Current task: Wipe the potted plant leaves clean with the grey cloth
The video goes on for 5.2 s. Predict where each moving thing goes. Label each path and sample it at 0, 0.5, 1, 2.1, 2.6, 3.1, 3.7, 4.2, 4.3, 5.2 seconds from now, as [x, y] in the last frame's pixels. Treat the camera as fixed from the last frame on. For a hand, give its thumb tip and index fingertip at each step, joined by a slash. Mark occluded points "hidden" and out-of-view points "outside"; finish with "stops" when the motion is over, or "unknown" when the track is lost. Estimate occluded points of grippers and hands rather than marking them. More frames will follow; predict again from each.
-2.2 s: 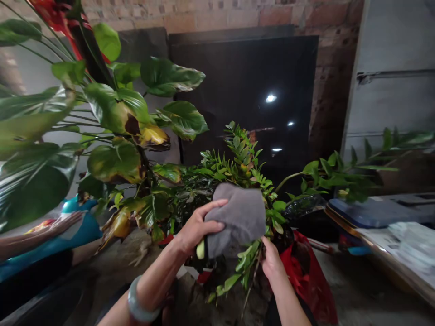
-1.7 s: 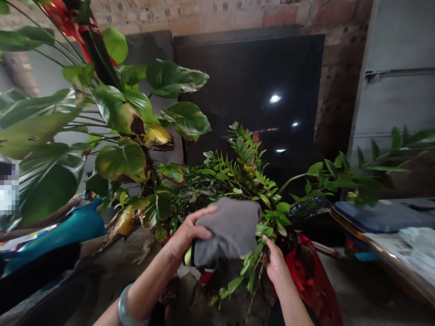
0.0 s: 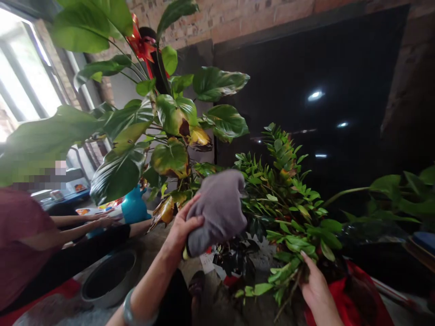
grey cloth with yellow backing: [218, 209] [205, 220] [219, 264] [250, 264] [257, 274] [284, 262] [253, 252] [241, 278] [235, 247] [229, 261]
left hand: [207, 220]/[205, 199] [194, 226]/[194, 207] [199, 259]/[209, 233] [226, 254]/[236, 231] [238, 258]/[249, 243] [266, 245]/[276, 230] [230, 241]/[239, 223] [219, 269]/[229, 249] [210, 251]/[215, 231] [211, 268]/[215, 251]

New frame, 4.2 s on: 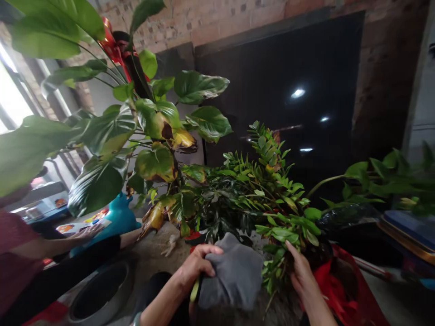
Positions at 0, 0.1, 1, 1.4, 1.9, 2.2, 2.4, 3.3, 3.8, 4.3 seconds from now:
grey cloth with yellow backing: [231, 273] [224, 245] [220, 259] [215, 204] [228, 205] [239, 283] [237, 231] [284, 237] [252, 207] [244, 193]
left hand: [210, 268]/[219, 248] [199, 252]/[203, 231] [203, 269]/[206, 251] [205, 229]/[205, 213] [217, 225]/[215, 209] [221, 282]/[227, 267] [217, 237]/[219, 223] [267, 239]/[271, 223] [240, 220]/[242, 203] [234, 209]/[230, 194]

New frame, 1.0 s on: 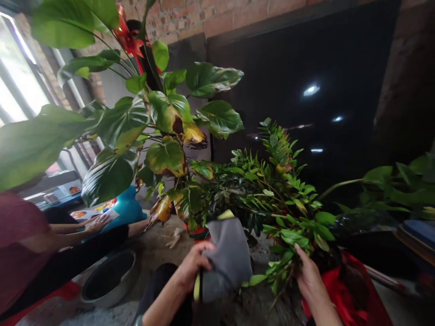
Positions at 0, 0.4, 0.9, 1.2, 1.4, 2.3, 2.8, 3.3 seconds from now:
grey cloth with yellow backing: [227, 256] [224, 201] [237, 203] [246, 283] [247, 230] [296, 240] [262, 207] [255, 192]
left hand: [210, 264]/[213, 247] [214, 226]/[214, 210] [225, 222]/[224, 206] [227, 279]/[234, 265] [226, 235]/[228, 221] [278, 241]/[282, 225] [250, 219]/[252, 202] [244, 208]/[240, 192]

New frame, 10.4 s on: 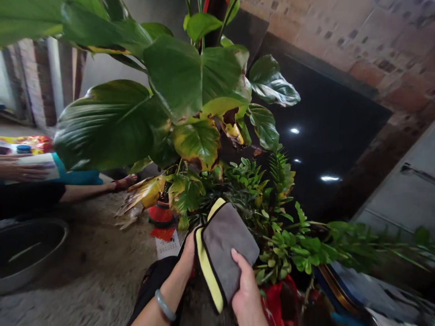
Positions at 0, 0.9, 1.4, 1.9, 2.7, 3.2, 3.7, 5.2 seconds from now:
grey cloth with yellow backing: [226, 251] [237, 287] [235, 286] [249, 262] [269, 229] [253, 210] [222, 206] [239, 230]
right hand: [236, 245]/[236, 244] [243, 287]/[242, 279] [235, 288]/[237, 277] unknown

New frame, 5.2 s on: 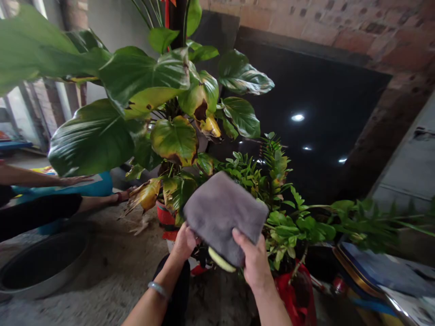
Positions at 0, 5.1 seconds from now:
grey cloth with yellow backing: [224, 217] [329, 225]
left hand: [188, 219]/[199, 219] [233, 267]/[237, 260]
right hand: [233, 229]/[236, 223] [325, 233]/[328, 235]

